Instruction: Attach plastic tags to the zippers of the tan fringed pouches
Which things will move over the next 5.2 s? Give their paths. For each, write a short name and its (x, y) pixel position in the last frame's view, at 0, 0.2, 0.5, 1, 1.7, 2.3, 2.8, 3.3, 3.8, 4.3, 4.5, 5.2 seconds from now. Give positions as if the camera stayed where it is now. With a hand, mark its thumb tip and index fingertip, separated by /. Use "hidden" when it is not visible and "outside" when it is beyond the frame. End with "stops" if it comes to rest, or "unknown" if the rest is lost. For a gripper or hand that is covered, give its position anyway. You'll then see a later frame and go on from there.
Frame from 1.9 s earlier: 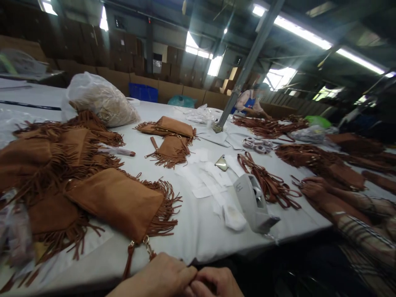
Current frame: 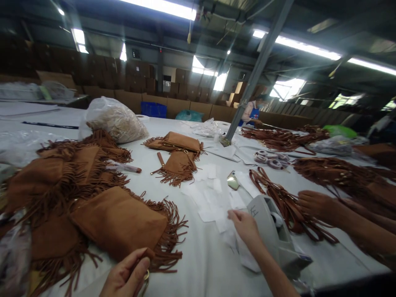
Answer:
tan fringed pouch with wrist strap: hidden (120, 223) (119, 223) (112, 229) (112, 231) (113, 230) (113, 230) (116, 230) (116, 229) (114, 230) (113, 232) (114, 236)
long translucent plastic sleeve: (230, 227) (214, 230) (180, 247) (161, 278) (173, 254) (169, 259) (171, 256) (177, 254) (172, 265) outside outside outside
right hand: (227, 211)/(227, 217) (216, 214)/(219, 221) (182, 243)/(182, 249) (163, 268)/(164, 283) (177, 245)/(177, 245) (172, 250)/(166, 259) (158, 274)/(158, 267) (166, 265)/(167, 256) (144, 290)/(146, 288) outside/(138, 293) outside (117, 294)/(129, 283)

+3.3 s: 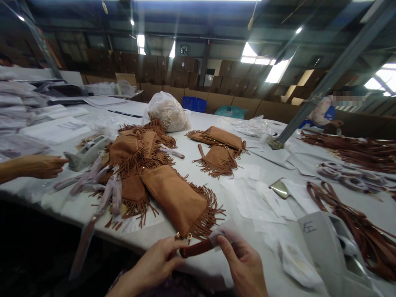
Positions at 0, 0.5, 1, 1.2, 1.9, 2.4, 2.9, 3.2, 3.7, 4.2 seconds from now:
long translucent plastic sleeve: (226, 233) (219, 241) (218, 268) (169, 284) (147, 290) (168, 267) (160, 282) (157, 278) (153, 280) (156, 271)
left hand: (184, 256)/(191, 247) (191, 247)/(194, 256) (183, 244)/(187, 247) (168, 256)/(173, 281) (156, 269)/outside (173, 252)/(172, 265) (174, 249)/(173, 260) (170, 244)/(164, 262) (163, 256)/(162, 275) (164, 259)/(165, 265)
right hand: (217, 237)/(214, 232) (198, 248)/(195, 248) (193, 258)/(189, 249) (183, 270)/(174, 256) (175, 242)/(180, 240) (177, 245)/(173, 250) (183, 250)/(179, 267) (171, 250)/(169, 265) (173, 247)/(167, 266) (164, 253)/(165, 271)

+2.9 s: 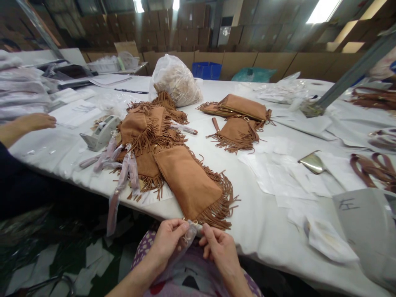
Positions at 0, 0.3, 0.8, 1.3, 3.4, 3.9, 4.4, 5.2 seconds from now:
long translucent plastic sleeve: (181, 247) (178, 245) (175, 245) (177, 238) hidden hidden hidden (191, 232)
piece of clear tape: hidden hidden hidden hidden outside outside outside (190, 234)
left hand: (192, 222)/(192, 230) (188, 217)/(183, 231) (182, 227)/(182, 241) (183, 230)/(185, 233) unknown
right hand: (201, 223)/(198, 236) (189, 222)/(188, 234) (191, 220)/(186, 234) (183, 224)/(185, 238) outside outside outside (190, 232)/(195, 248)

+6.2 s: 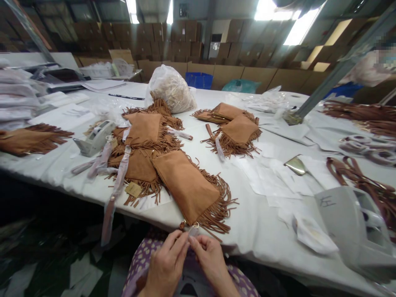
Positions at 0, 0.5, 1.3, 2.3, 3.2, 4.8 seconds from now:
long translucent plastic sleeve: (191, 235) (185, 247) (187, 247) (182, 259) (202, 244) (202, 244)
left hand: (184, 244)/(188, 232) (190, 233)/(190, 246) (189, 233)/(182, 234) (179, 240)/(178, 238) (182, 224)/(182, 219) unknown
right hand: (189, 234)/(191, 248) (196, 233)/(197, 253) (195, 238)/(203, 222) (209, 231)/(204, 224) (184, 228)/(178, 229) (291, 187)/(296, 186)

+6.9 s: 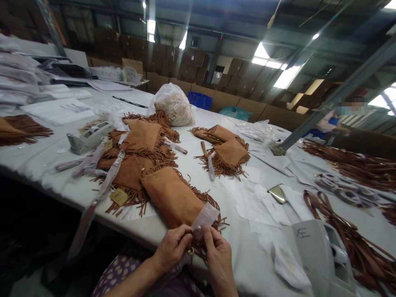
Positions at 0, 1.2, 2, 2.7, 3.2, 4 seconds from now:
tan fringed pouch with wrist strap: (173, 198) (177, 206) (175, 201) stops
small translucent plastic sleeve: (205, 219) (161, 264) (166, 267) (165, 258) (162, 262) (166, 245)
left hand: (191, 234)/(194, 236) (178, 252)/(175, 262) (170, 249)/(173, 263) (172, 241)/(174, 253) (175, 245)/(170, 249) (169, 244)/(167, 214)
right hand: (203, 226)/(197, 227) (179, 261)/(176, 249) (185, 256)/(183, 239) (180, 243)/(182, 233) (181, 245)/(182, 235) (174, 245)/(169, 246)

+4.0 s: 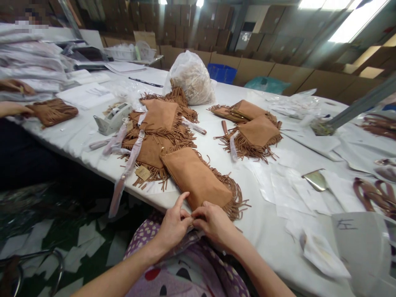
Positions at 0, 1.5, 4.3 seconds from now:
left hand: (191, 219)/(189, 193) (189, 224)/(188, 232) unknown
right hand: (196, 220)/(191, 221) (196, 218)/(198, 223) outside

